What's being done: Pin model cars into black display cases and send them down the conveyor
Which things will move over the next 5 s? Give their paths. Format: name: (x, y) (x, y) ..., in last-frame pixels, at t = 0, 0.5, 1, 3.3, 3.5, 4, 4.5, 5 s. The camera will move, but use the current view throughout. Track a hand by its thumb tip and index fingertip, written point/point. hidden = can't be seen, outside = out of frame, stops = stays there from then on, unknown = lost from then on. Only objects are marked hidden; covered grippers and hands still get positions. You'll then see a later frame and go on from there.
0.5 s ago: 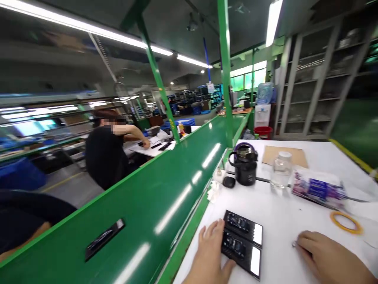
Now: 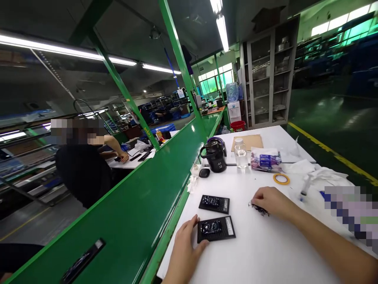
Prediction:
black display case with model car: (216, 229) (224, 232) (224, 232) (224, 232) (224, 232) (224, 232) (224, 232) (221, 229)
small black pin: (251, 205) (244, 208) (233, 212) (242, 206) (241, 203) (240, 201) (239, 202) (204, 199)
left hand: (202, 241)/(197, 217) (228, 225)/(223, 215) (238, 216)/(241, 220) (240, 208)/(238, 212) (240, 201)/(238, 207) (237, 198)/(236, 203) (236, 202)/(239, 203) (201, 203)/(202, 203)
right hand: (254, 201)/(255, 206) (241, 191)/(235, 195) (237, 206)/(230, 211) (242, 211)/(244, 219) (242, 204)/(244, 212) (241, 201)/(244, 208) (242, 202)/(244, 205) (241, 237)/(233, 222)

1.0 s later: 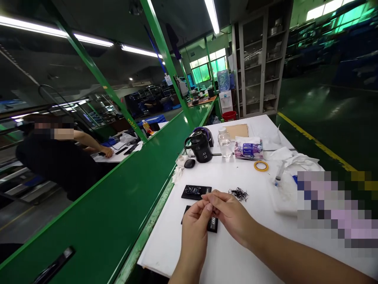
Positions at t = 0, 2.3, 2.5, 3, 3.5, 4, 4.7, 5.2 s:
black display case with model car: (201, 220) (201, 220) (201, 220) (201, 220) (201, 220) (199, 216) (191, 230) (189, 231)
small black pin: (207, 200) (217, 194) (216, 192) (216, 189) (214, 190) (181, 189) hidden hidden
left hand: (211, 204)/(215, 207) (214, 196)/(213, 200) (215, 190)/(214, 195) (213, 187)/(213, 192) (212, 190)/(214, 191) (178, 193)/(179, 194) (184, 232)/(188, 232) (184, 226)/(183, 216)
right hand: (209, 194)/(203, 200) (217, 198)/(219, 206) (218, 192)/(219, 199) (216, 190)/(219, 195) (217, 190)/(220, 193) (217, 222)/(211, 209) (202, 249)/(191, 230) (200, 249)/(189, 232)

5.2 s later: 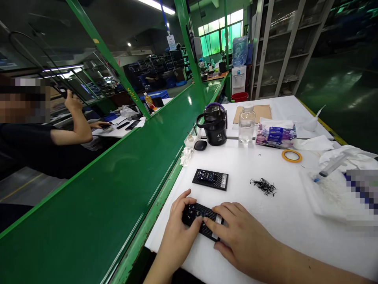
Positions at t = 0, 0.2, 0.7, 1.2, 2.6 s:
left hand: (197, 215)/(196, 204) (197, 215)/(196, 202) (197, 217)/(194, 197) (198, 216)/(192, 194) (197, 213)/(193, 192)
right hand: (217, 243)/(204, 223) (217, 243)/(204, 222) (219, 240)/(204, 222) (221, 240)/(204, 224) (212, 252)/(204, 222)

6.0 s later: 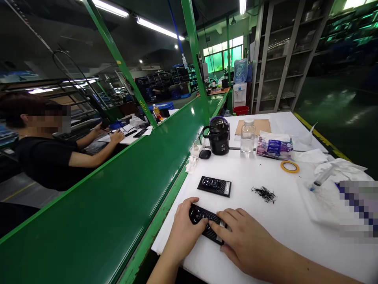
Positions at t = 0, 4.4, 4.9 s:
left hand: (201, 218)/(197, 200) (247, 198)/(247, 197) (248, 199)/(248, 201)

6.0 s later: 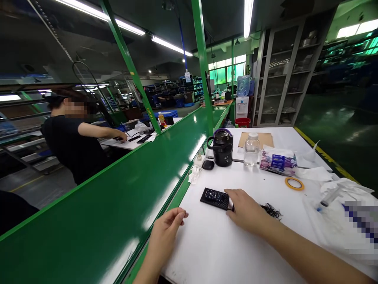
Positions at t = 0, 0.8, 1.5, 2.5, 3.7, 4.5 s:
black display case with model car: (217, 200) (199, 241) (198, 243) (195, 243) (199, 241) (199, 242)
left hand: (184, 211)/(186, 217) (192, 242)/(197, 241) (189, 239)/(187, 220) (188, 237)/(183, 222) (192, 234)/(185, 217) (191, 236)/(187, 227)
right hand: (233, 212)/(226, 193) (214, 264)/(202, 241) (213, 263)/(197, 245) (211, 263)/(197, 246) (208, 263)/(199, 243) (210, 264)/(199, 244)

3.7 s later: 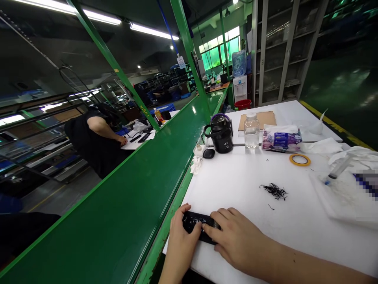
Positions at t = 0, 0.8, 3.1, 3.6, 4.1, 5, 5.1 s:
black display case with model car: (201, 227) (201, 228) (193, 236) (89, 275) outside hidden hidden
left hand: (196, 221)/(189, 206) (196, 223)/(192, 215) (190, 250)/(192, 207) unknown
right hand: (214, 245)/(203, 228) (216, 245)/(204, 229) (215, 236)/(207, 223) unknown

